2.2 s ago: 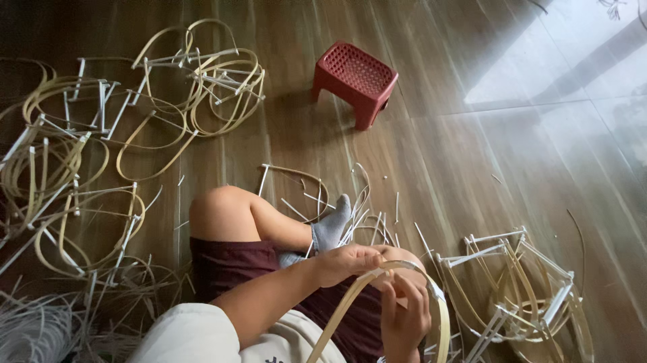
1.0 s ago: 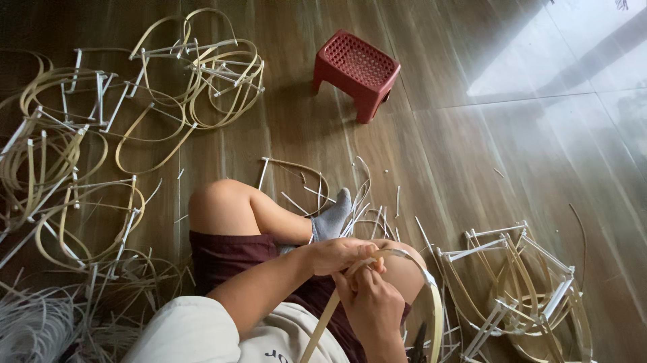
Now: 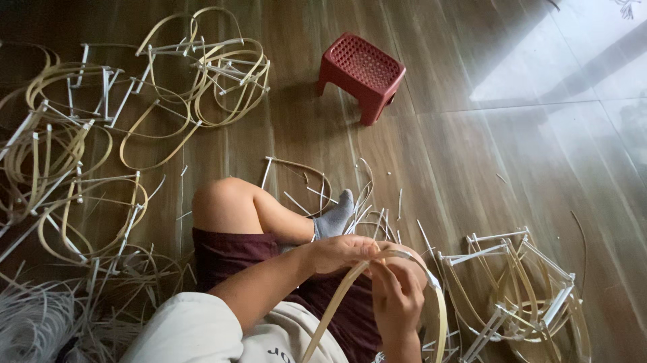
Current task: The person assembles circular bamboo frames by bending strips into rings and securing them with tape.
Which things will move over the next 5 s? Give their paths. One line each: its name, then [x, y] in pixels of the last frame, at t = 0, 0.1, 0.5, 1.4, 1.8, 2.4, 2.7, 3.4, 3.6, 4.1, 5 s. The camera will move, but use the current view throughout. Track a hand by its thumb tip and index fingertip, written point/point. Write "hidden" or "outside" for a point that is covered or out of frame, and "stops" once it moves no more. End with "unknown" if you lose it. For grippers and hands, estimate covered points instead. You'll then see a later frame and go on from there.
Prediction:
arched bamboo frame with white bindings: [384, 298] [385, 298] [382, 309] [384, 321] [384, 319] [383, 322] [384, 323] [381, 324] [383, 315] [366, 305] [263, 236]
left hand: [371, 246]/[392, 260] [373, 243]/[381, 264] [371, 249]/[375, 258] [367, 242]/[372, 256] [365, 241]/[370, 253] [363, 241]/[368, 254] [363, 240]/[369, 253] [365, 243]/[371, 258] [368, 243]/[374, 256] [371, 240]/[373, 248] [322, 185]/[331, 185]
right hand: [375, 270]/[377, 260] [377, 268]/[378, 259] [378, 266]/[379, 257] [346, 272]/[351, 265] [348, 268]/[352, 263] [355, 269]/[360, 269] [364, 271]/[363, 258] [363, 272]/[363, 271] [370, 277]/[369, 274] [367, 271]/[367, 264] [415, 337]/[423, 340]

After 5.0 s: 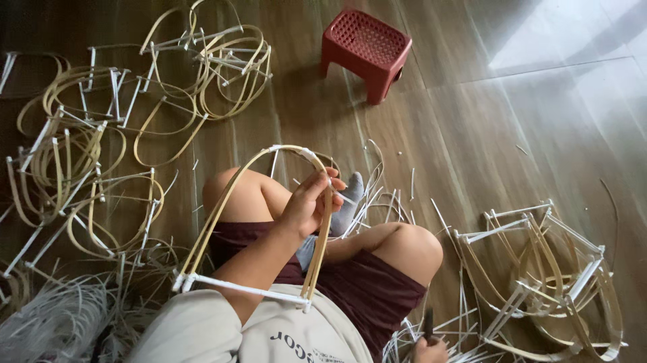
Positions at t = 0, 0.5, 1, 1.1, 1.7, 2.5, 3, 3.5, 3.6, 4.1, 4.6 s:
arched bamboo frame with white bindings: [265, 230] [266, 231] [284, 231] [286, 234] [287, 240] [276, 236] [283, 249] [548, 274] [540, 301] stops
black scissors: [429, 331] [413, 350] [409, 302] [382, 289] [361, 250] [426, 319] [436, 322] [436, 322] [436, 322] hidden hidden
left hand: [322, 175]/[332, 174] [325, 178]/[336, 177] [340, 179]/[357, 175] [345, 185]/[363, 177] [348, 192]/[363, 182] [340, 186]/[354, 182] [361, 203]/[370, 198] [334, 202]/[334, 198] [334, 200]/[334, 195] [284, 153]/[282, 151] [210, 180]/[202, 176]
right hand: [426, 322]/[435, 325] [416, 321]/[426, 321] [405, 306]/[407, 292] [377, 295]/[382, 278] [351, 256]/[347, 251] [427, 311]/[436, 310] [322, 296]/[319, 268] [497, 287]/[484, 278] [481, 283]/[470, 274] [418, 258]/[423, 260] [427, 255]/[436, 262]

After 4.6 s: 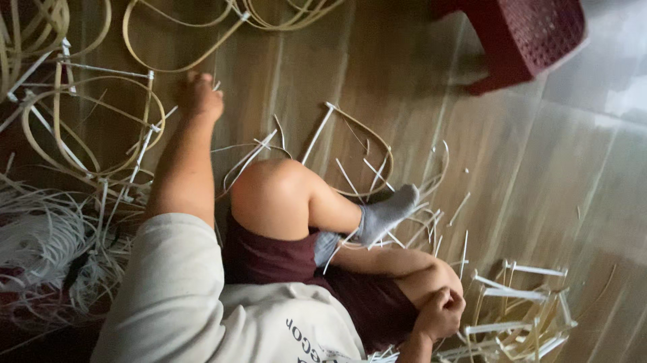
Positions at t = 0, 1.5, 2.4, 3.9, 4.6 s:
paired bamboo arches with white crossbars: hidden [385, 199] [436, 185] [474, 292] [473, 295]
single bamboo arch with white crossbar: hidden [360, 166] [308, 156] [343, 148] [343, 148]
left hand: [219, 91]/[208, 80] [391, 241]/[399, 196] [344, 240]/[349, 205] [467, 310]/[473, 308] [467, 313]/[462, 315]
right hand: [449, 288]/[452, 293] [379, 259]/[388, 248] [411, 251]/[419, 250] [485, 281]/[494, 278] [489, 283]/[495, 281]

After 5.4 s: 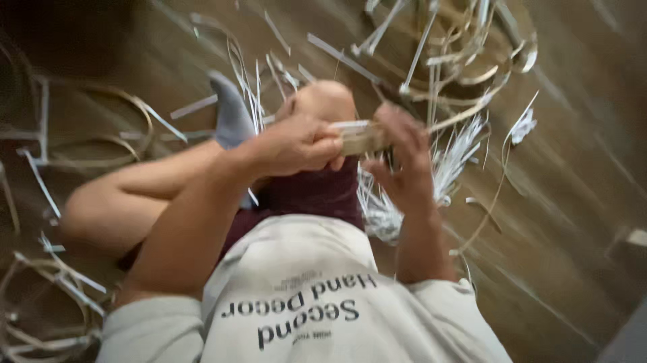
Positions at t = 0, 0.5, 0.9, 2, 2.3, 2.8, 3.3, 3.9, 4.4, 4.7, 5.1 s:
paired bamboo arches with white crossbars: [352, 138] [340, 152] [343, 147] [350, 142] [354, 153] [347, 152] [317, 119] [348, 144] [345, 139] stops
bundle of white ties: [445, 166] [445, 166] [415, 181] [422, 169] [431, 183] [406, 179] [414, 196] [476, 250] stops
single white tie strip: hidden hidden hidden [443, 178] [385, 140] [342, 158] [292, 93] [348, 143] [361, 177] [327, 174] [327, 170]
left hand: [340, 145]/[336, 163] [328, 163]/[342, 147] [316, 157]/[323, 142] [324, 148]/[333, 131] [333, 166]/[352, 152] [330, 161]/[342, 144] [280, 105]/[285, 83] [333, 149]/[341, 131] [324, 138]/[335, 120] [322, 140]/[332, 119] [322, 138]/[339, 120]
right hand: [366, 158]/[380, 123] [360, 162]/[357, 139] [394, 168]/[405, 159] [465, 175]/[460, 176] [421, 163]/[421, 157] [372, 182]/[382, 171] [419, 208]/[427, 205] [387, 136]/[390, 116] [442, 185]/[436, 172] [334, 137]/[332, 125] [334, 137]/[335, 121]

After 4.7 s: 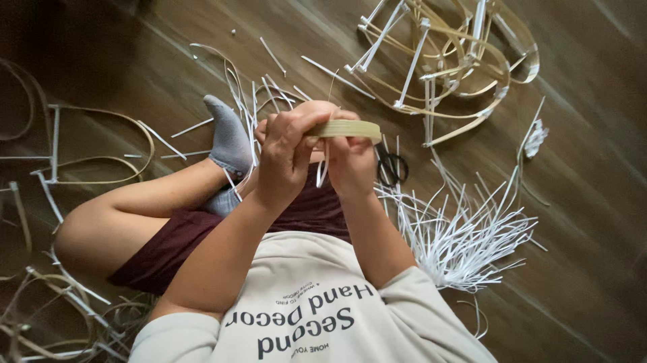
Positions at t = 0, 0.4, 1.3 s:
right hand: [330, 133]/[327, 121] [329, 132]/[329, 117] [340, 129]/[343, 104]

